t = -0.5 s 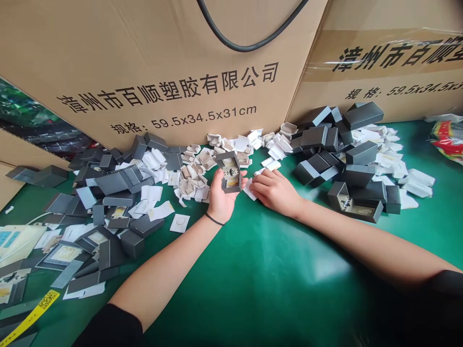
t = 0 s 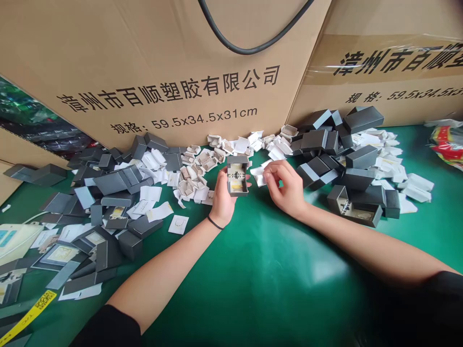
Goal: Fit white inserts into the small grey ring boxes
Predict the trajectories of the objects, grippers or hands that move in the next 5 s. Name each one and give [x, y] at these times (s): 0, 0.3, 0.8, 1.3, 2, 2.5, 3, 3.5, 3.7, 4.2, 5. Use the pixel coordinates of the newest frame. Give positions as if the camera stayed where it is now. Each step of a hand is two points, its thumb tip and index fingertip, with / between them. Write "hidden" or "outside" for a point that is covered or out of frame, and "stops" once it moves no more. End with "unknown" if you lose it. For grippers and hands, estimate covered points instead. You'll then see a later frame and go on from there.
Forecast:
small grey ring box: [238, 175] [243, 179] [239, 178] [238, 177] [255, 181] [257, 184] [253, 180] [250, 178] stops
white folded insert flap: [259, 175] [259, 181] [257, 183] [257, 177] [261, 178] [264, 169] [252, 174] [249, 177] stops
left hand: [225, 172]/[236, 167] [233, 177]/[234, 167] [229, 176]/[228, 167] [229, 176]/[229, 168] [249, 182]/[251, 172] [251, 182]/[253, 170] [246, 180]/[247, 167] stops
right hand: [267, 176]/[263, 181] [266, 179]/[260, 180] [266, 177]/[258, 176] [266, 173]/[268, 178] [258, 194]/[254, 196] [261, 191]/[252, 191] [263, 192]/[249, 186] [252, 196]/[249, 187] [251, 199]/[248, 187] [249, 199]/[249, 187] [252, 192]/[248, 173]

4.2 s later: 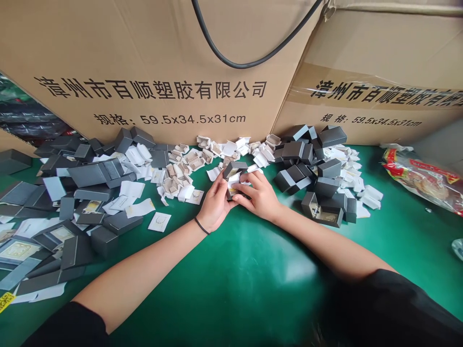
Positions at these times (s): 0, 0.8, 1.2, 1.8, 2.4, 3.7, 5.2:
small grey ring box: [234, 179] [235, 178] [234, 179] [216, 172] [211, 169] [225, 178] [209, 186]
white folded insert flap: [234, 179] [234, 180] [234, 182] [213, 174] [212, 172] [225, 180] [207, 187]
left hand: [227, 179]/[229, 165] [228, 179]/[230, 168] [229, 179]/[231, 167] [205, 171]/[209, 168] [203, 171]/[210, 169] [216, 176]/[219, 172] [201, 184]/[205, 178]
right hand: [232, 199]/[233, 188] [236, 192]/[233, 176] [235, 192]/[233, 175] [241, 169]/[236, 161] [243, 155]/[244, 151] [265, 166]/[263, 160] [227, 185]/[228, 177]

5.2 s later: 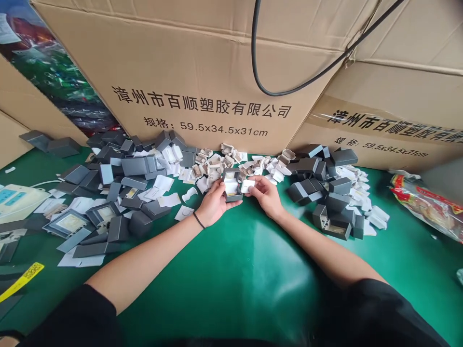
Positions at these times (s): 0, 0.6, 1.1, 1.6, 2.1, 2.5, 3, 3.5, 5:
small grey ring box: [233, 186] [241, 194] [242, 197] [243, 197] [239, 194] [240, 202] [207, 170] [221, 192] [230, 188]
white folded insert flap: [231, 187] [239, 197] [240, 198] [241, 200] [238, 197] [239, 204] [208, 176] [219, 195] [231, 190]
white moulded lid liner: [247, 185] [247, 184] [245, 186] [242, 190] [237, 187] [240, 194] [203, 159] [218, 186] hidden
left hand: [227, 183]/[230, 179] [233, 189]/[242, 188] [234, 189]/[243, 187] [235, 188]/[244, 188] [233, 188]/[240, 185] [230, 193]/[239, 185] [195, 167]/[212, 160] [207, 184]/[210, 172] [232, 193]/[225, 169]
right hand: [249, 187]/[249, 181] [254, 186]/[253, 186] [251, 188]/[246, 190] [249, 189]/[243, 188] [249, 193]/[237, 185] [262, 187]/[251, 189] [246, 193]/[236, 193] [250, 197]/[238, 195] [248, 192]/[240, 190]

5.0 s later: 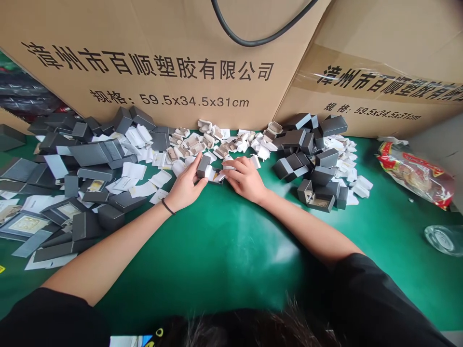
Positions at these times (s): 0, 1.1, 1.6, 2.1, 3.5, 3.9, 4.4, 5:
small grey ring box: [208, 172] [207, 181] [206, 183] [206, 184] [206, 183] [206, 183] [207, 176] [210, 182]
white folded insert flap: [210, 174] [207, 181] [206, 184] [207, 183] [206, 186] [207, 186] [207, 178] [210, 185]
flat white insert card: [221, 175] [225, 168] [225, 168] [223, 174] [221, 179] [220, 179] [229, 168] [228, 167]
left hand: [209, 178]/[201, 151] [209, 180]/[204, 154] [211, 182]/[209, 160] [211, 183]/[210, 159] [209, 177]/[207, 161] [210, 179]/[205, 157] [208, 179]/[204, 155] [202, 169]/[209, 162]
right hand: [228, 175]/[220, 173] [230, 172]/[227, 161] [230, 172]/[227, 162] [230, 174]/[223, 167] [229, 175]/[221, 173] [225, 178]/[218, 171] [233, 172]/[231, 153] [232, 168]/[231, 165]

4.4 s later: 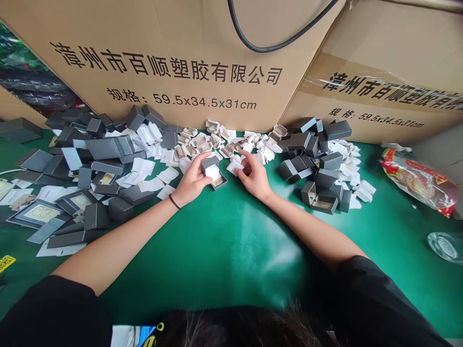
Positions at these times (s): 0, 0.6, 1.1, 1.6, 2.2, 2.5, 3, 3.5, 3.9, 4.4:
small grey ring box: [214, 173] [217, 179] [219, 181] [223, 182] [224, 181] [224, 183] [223, 183] [216, 182] [211, 178] [210, 178]
white folded insert flap: [214, 175] [216, 182] [218, 184] [221, 185] [223, 184] [222, 186] [221, 186] [216, 185] [212, 180] [211, 180]
white moulded lid liner: [212, 171] [216, 174] [218, 174] [220, 177] [221, 176] [220, 177] [219, 177] hidden hidden hidden
flat white insert card: [235, 167] [235, 166] [224, 171] [221, 175] [221, 175] [221, 176] [220, 176] hidden hidden hidden
white ring cushion insert: hidden hidden hidden hidden hidden hidden hidden [237, 161] [236, 162] [231, 169]
left hand: [215, 176]/[212, 153] [211, 166]/[216, 160] [214, 171]/[219, 159] [218, 174]/[221, 163] [218, 174]/[221, 162] [216, 172]/[222, 163] [217, 171]/[220, 164] [215, 174]/[214, 166] [208, 172]/[204, 163] [209, 171]/[199, 166]
right hand: [238, 171]/[237, 153] [239, 166]/[238, 164] [230, 172]/[224, 171] [227, 174]/[221, 174] [229, 174]/[222, 173] [228, 174]/[222, 174] [231, 176]/[218, 172] [231, 180]/[216, 174] [240, 166]/[237, 157] [229, 178]/[233, 160]

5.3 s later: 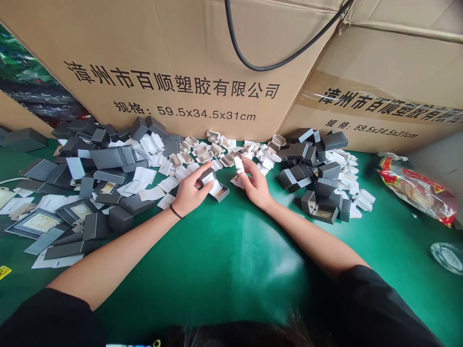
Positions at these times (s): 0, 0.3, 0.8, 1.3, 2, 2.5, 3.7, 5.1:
white ring cushion insert: [239, 165] [239, 166] [242, 163] [229, 175] [228, 182] [228, 183] [226, 182] [228, 189]
left hand: [212, 182]/[213, 163] [215, 186]/[220, 168] [216, 186]/[215, 162] [218, 187]/[217, 164] [220, 189]/[219, 167] [220, 188]/[222, 172] [218, 186]/[220, 169] [222, 189]/[227, 172]
right hand: [241, 173]/[240, 158] [240, 173]/[238, 161] [242, 173]/[244, 157] [229, 187]/[230, 167] [224, 195]/[225, 177] [223, 194]/[223, 177] [228, 192]/[229, 192] [226, 194]/[223, 189]

